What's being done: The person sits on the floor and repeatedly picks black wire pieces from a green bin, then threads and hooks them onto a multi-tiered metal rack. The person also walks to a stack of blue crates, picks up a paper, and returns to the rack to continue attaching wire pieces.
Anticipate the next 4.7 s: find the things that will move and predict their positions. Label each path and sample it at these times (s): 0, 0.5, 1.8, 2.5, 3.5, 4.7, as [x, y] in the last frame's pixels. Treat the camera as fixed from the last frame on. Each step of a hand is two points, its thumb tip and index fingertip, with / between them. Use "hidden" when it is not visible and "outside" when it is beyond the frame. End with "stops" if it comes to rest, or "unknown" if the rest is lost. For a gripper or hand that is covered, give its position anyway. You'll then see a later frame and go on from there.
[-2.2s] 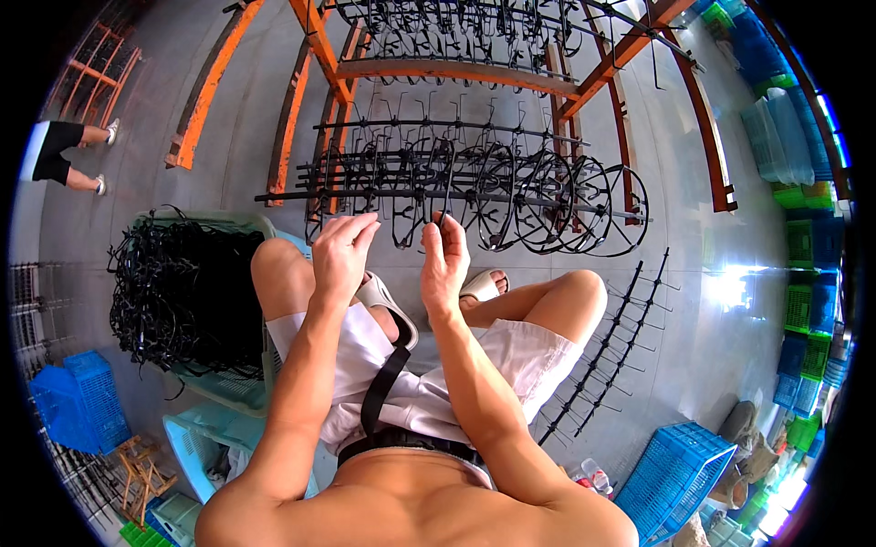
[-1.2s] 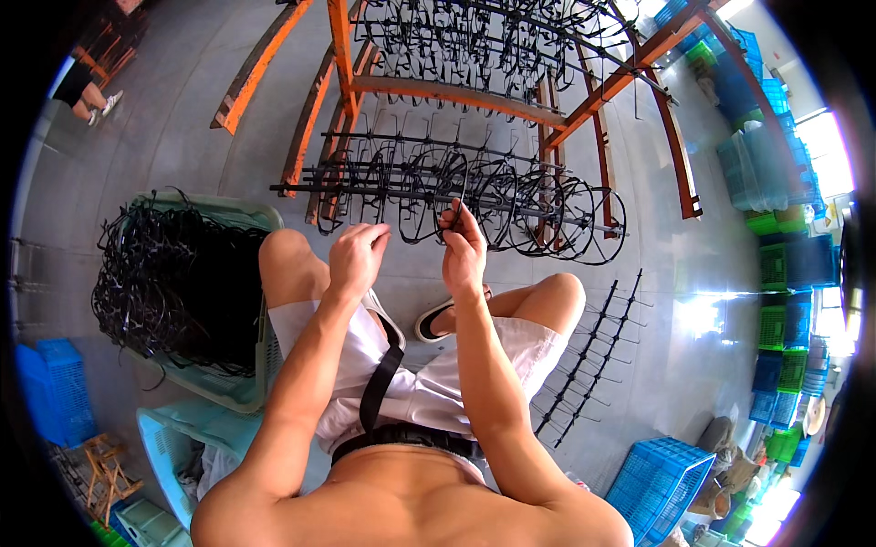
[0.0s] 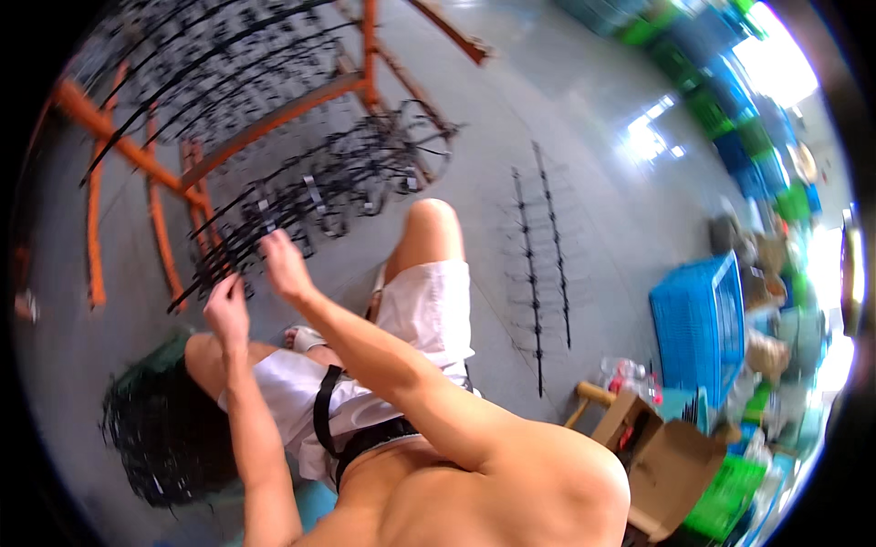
left hand: [237, 279]/[234, 272] [203, 336]/[196, 331] [157, 412]/[141, 410] [201, 439]/[186, 454] [184, 455]/[181, 411] [161, 464]/[170, 453]
right hand: [269, 244]/[269, 245] [291, 222]/[292, 230] [195, 371]/[187, 354] [176, 405]/[184, 408] [184, 444]/[199, 443] [181, 355]/[190, 368]

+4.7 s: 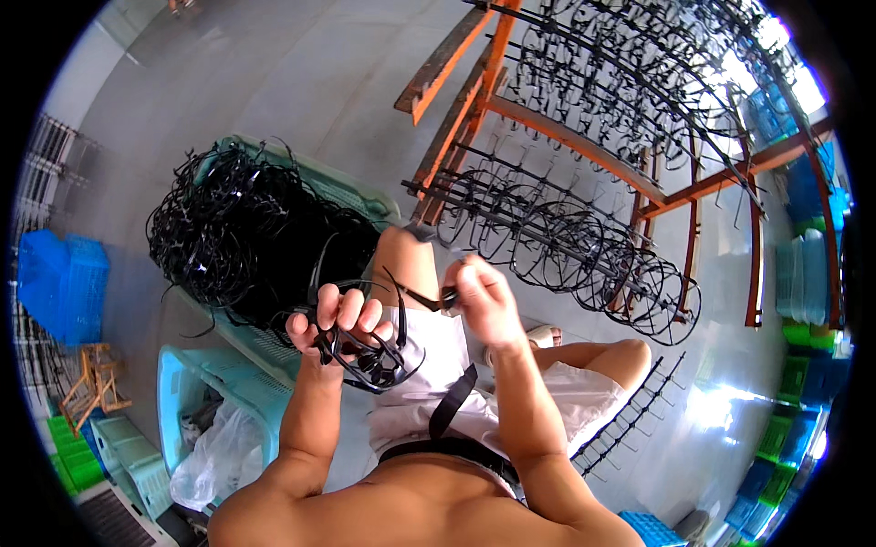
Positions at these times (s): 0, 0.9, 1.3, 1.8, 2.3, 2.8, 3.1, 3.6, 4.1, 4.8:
bunch of black eyeglass frames: [356, 342] [426, 263] [422, 268] [407, 259] [411, 261] [406, 263] [407, 264] [425, 262] [427, 259] [429, 255]
black eyeglass frame: [427, 297] [531, 240] [535, 229] [540, 220] [543, 213] [541, 213] [540, 218] [525, 252] [515, 259] [525, 253]
left hand: [301, 324]/[323, 324] [476, 254]/[476, 248] [469, 256]/[477, 247] [465, 257]/[470, 251] [466, 257]/[464, 247] [464, 255]/[462, 247] [467, 254]/[464, 245] [477, 250]/[476, 244] [482, 246]/[478, 239] [474, 251]/[473, 248]
right hand: [454, 274]/[444, 289] [553, 222]/[541, 221] [555, 221]/[543, 222] [544, 225]/[535, 225] [544, 216]/[531, 213] [542, 215]/[530, 212] [545, 221]/[533, 216] [521, 262]/[530, 244] [514, 266]/[520, 257] [532, 243]/[528, 244]

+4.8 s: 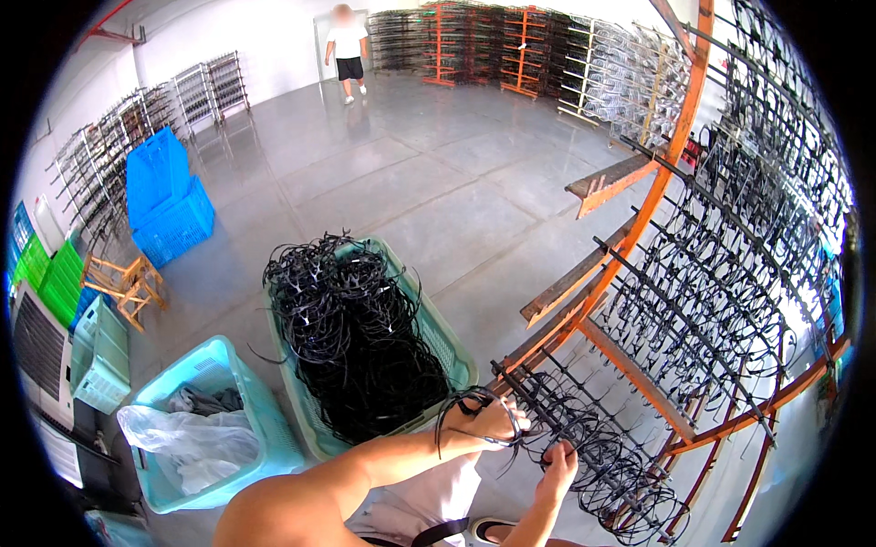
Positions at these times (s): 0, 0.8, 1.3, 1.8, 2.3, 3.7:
bunch of black eyeglass frames: [482, 420] [469, 413] [467, 414] outside outside outside
left hand: [518, 432]/[518, 429] [491, 423]/[495, 419] [486, 404]/[497, 403] [518, 519]/[530, 532] outside outside
right hand: [564, 443]/[561, 442] [571, 402]/[569, 401] [530, 411]/[547, 410] outside outside outside

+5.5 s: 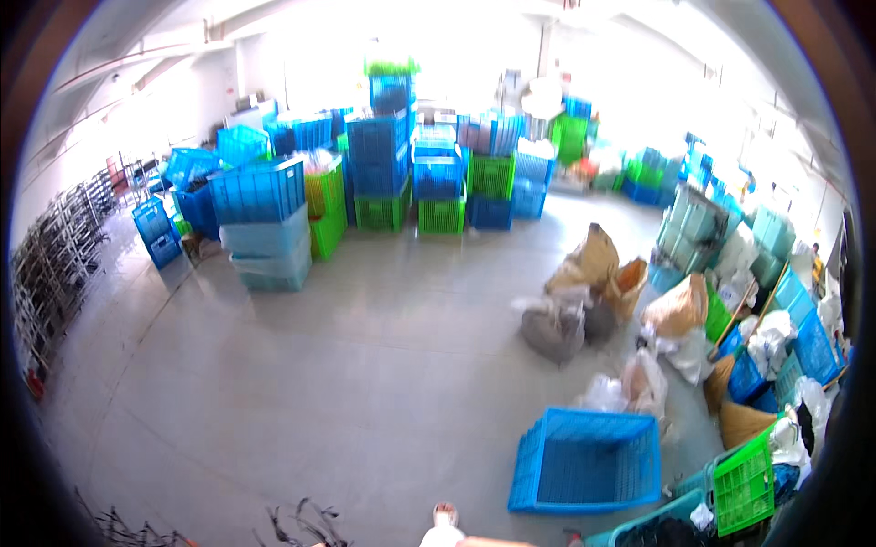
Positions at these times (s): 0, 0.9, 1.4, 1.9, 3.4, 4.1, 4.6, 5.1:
bunch of black eyeglass frames: [304, 526] [373, 316] [386, 237] [370, 214] [403, 140] [422, 152] stops
left hand: [357, 546]/[356, 546] [388, 330]/[384, 337] [399, 244]/[393, 247] [385, 218]/[385, 222] [411, 142]/[413, 144] [430, 154]/[427, 156] [426, 152]/[426, 157] [422, 153]/[423, 158]
right hand: outside [422, 326]/[428, 333] [421, 240]/[422, 247] [446, 229]/[445, 237] [434, 181]/[441, 183] [439, 156]/[437, 153] [432, 154]/[430, 148] [433, 169]/[433, 168]

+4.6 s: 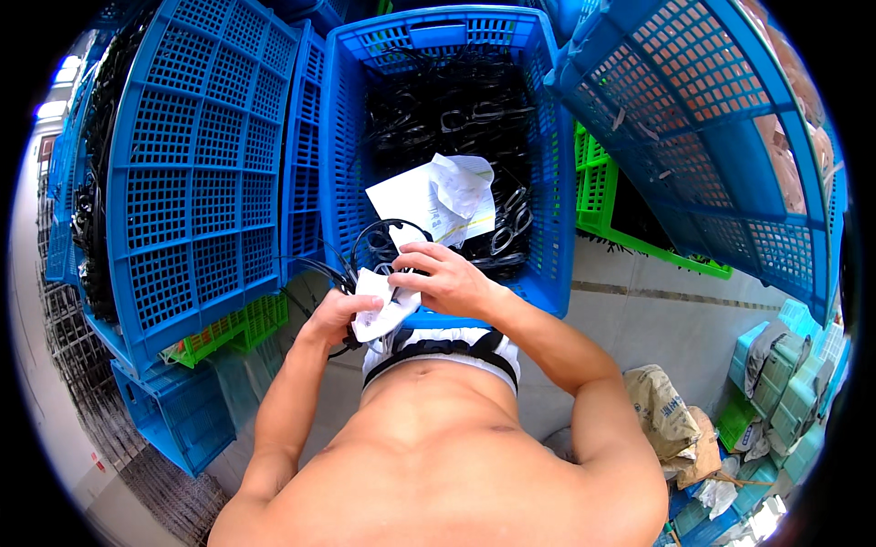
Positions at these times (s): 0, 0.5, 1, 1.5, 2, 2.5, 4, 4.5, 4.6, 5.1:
bunch of black eyeglass frames: [349, 280] [346, 302] [315, 299] [301, 286] [295, 288] [337, 258] [378, 241] [361, 233] [362, 235] [352, 265]
crumpled white paper slip with sample frame: [383, 304] [369, 307] [342, 310] [341, 298] [330, 309] [398, 267] [468, 196] stops
pinkish paper slip with clear sample frame: [461, 182] [461, 182] [458, 182] [411, 223] [423, 286] [455, 269] [406, 261] [406, 245] [407, 245] [401, 267]
left hand: [382, 304]/[388, 286] [361, 311]/[376, 292] [340, 316]/[355, 290] [331, 306]/[325, 275] [322, 315]/[311, 287] [381, 271]/[371, 257] [404, 251]/[398, 235] [384, 244]/[380, 231] [385, 243]/[382, 231] [376, 260]/[371, 258]
right hand: [417, 291]/[395, 278] [436, 251]/[438, 217] [451, 205]/[473, 211] [455, 223]/[455, 220] [472, 260]/[474, 252] [502, 262]/[504, 264] [485, 71]/[483, 53] outside outside outside

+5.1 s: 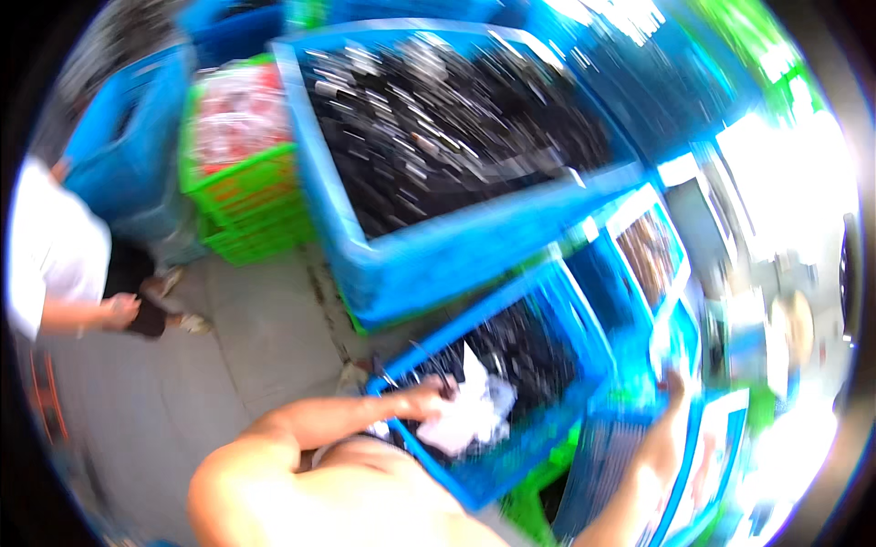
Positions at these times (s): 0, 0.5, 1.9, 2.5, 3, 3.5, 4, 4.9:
bunch of black eyeglass frames: [435, 391] [448, 378] [434, 371] [436, 375] [428, 373] [452, 395] [478, 419] [477, 426]
pinkish paper slip with clear sample frame: [454, 424] [481, 430] [457, 417] [456, 418] [442, 414] [459, 434] [478, 459] [452, 472]
clear eyeglass frame: [490, 449] [490, 449] [490, 449] [490, 449] [490, 449] [483, 459] [526, 484] outside
left hand: [458, 410]/[452, 403] [469, 415]/[457, 401] [449, 402]/[447, 396] [449, 404]/[444, 398] [437, 400]/[432, 389] [457, 422]/[449, 408] [480, 445]/[471, 429] [470, 451]/[474, 431]
right hand: [657, 372]/[669, 356] [660, 391]/[689, 385] [669, 384]/[676, 392] [676, 380]/[681, 388] [482, 461]/[475, 466] [472, 451]/[467, 452] [499, 484]/[497, 480] outside

